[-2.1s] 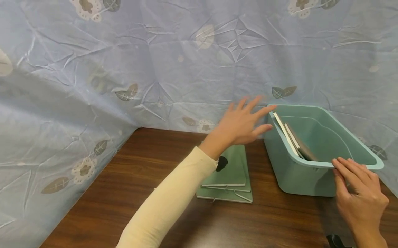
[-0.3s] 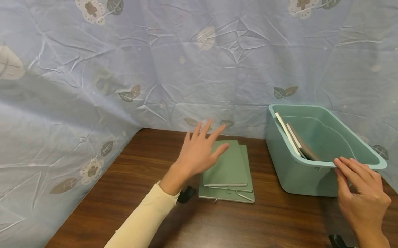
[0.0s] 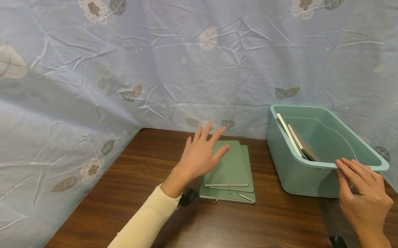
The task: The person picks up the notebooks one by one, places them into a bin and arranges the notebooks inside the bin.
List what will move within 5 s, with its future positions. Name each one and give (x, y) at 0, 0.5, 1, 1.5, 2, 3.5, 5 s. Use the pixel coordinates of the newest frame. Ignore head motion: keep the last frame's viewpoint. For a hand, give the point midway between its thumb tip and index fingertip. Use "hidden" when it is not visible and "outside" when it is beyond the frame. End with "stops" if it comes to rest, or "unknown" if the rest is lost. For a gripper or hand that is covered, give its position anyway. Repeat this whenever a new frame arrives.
left hand: (220, 136) (222, 145) (224, 157) (225, 169) unknown

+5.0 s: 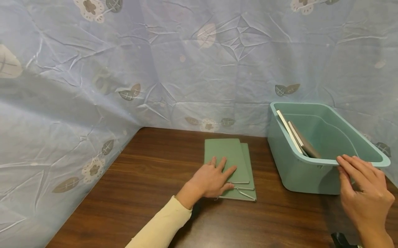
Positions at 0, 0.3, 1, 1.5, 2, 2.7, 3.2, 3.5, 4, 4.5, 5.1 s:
small green notebook: (226, 158) (226, 158) (226, 158) (226, 157) (225, 158) (225, 158) (224, 155) (223, 153) (223, 152) (229, 140) (239, 130)
left hand: (228, 173) (228, 173) (227, 173) (228, 176) (228, 173) (231, 175) (231, 174) (230, 175) (228, 166) (217, 138) (223, 127)

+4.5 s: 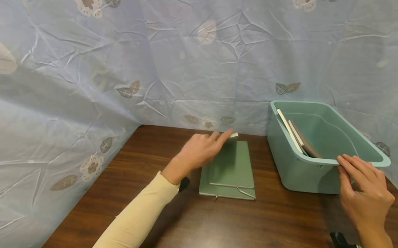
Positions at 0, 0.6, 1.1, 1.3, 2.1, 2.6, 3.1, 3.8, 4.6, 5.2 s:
small green notebook: (229, 138) (239, 128) (249, 118) (251, 114) (267, 98) (277, 97) (290, 102) (317, 117) (317, 130) (302, 123)
left hand: (216, 136) (223, 126) (231, 115) (233, 112) (247, 94) (256, 93) (268, 98) (298, 109) (303, 115) (282, 107)

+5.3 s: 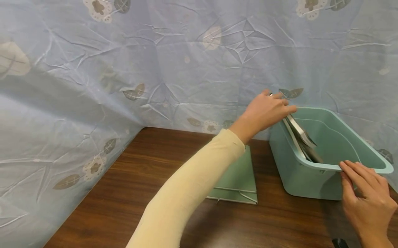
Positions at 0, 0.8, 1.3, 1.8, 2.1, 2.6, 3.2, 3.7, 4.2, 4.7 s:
small green notebook: (300, 132) (311, 143) stops
left hand: (278, 113) (291, 113) (283, 113) (269, 112) (257, 116) (234, 128) (223, 136) (227, 139) (234, 148) (237, 158)

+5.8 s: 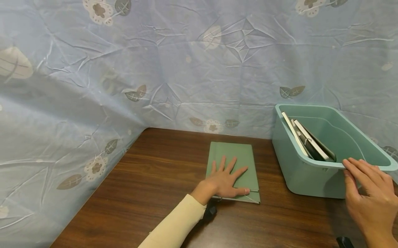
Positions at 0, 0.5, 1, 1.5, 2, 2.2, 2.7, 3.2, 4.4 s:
medium green notebook: (236, 163) (236, 163) (236, 163) (236, 163) (235, 161) (234, 161) (237, 161) (236, 161) (238, 155)

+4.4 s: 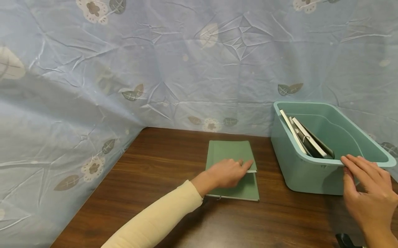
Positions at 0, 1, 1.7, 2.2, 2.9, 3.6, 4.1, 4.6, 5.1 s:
medium green notebook: (235, 155) (242, 137) (248, 118) (254, 105) (260, 101) (277, 102) (288, 112) (307, 113) (322, 124)
left hand: (238, 166) (226, 142) (229, 121) (234, 108) (241, 106) (257, 108) (269, 117) (287, 117) (302, 122)

